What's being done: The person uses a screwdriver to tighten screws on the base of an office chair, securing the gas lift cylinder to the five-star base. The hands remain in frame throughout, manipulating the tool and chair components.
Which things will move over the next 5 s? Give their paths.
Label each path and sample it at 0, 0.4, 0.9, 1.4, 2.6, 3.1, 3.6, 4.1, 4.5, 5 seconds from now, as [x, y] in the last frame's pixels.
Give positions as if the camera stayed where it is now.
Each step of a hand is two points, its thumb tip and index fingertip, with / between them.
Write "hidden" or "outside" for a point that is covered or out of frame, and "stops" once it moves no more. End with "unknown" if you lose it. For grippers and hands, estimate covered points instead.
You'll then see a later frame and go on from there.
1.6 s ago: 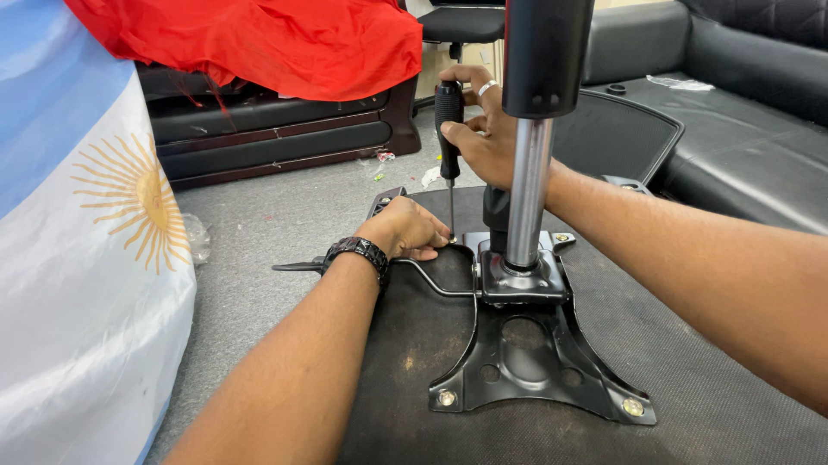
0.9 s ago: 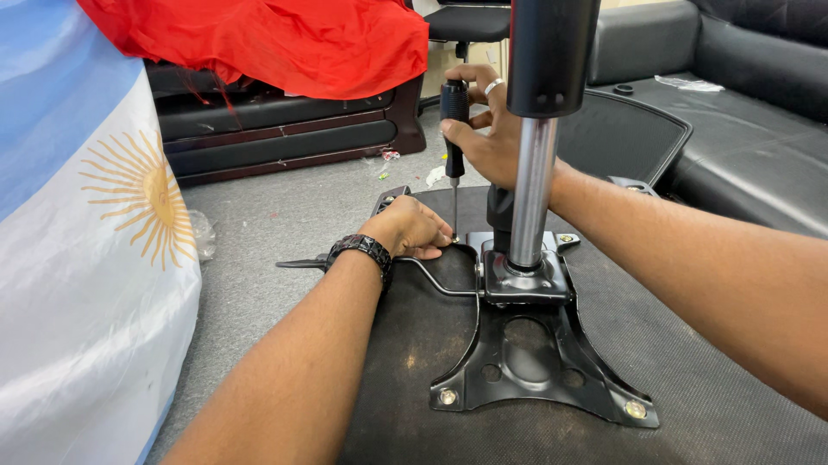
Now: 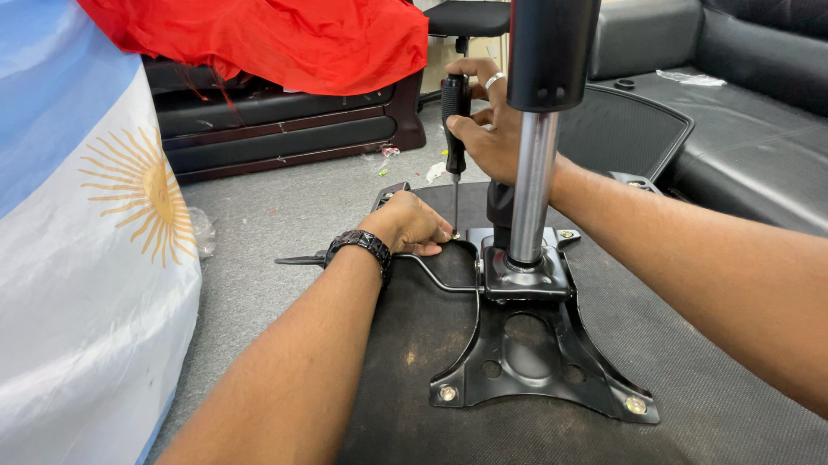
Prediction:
right hand: [447, 118]/[452, 66] [445, 122]/[455, 64] [444, 115]/[457, 68] [459, 116]/[453, 66] [450, 130]/[462, 76] [448, 119]/[456, 70] [456, 113]/[464, 67] [452, 116]/[474, 66] stops

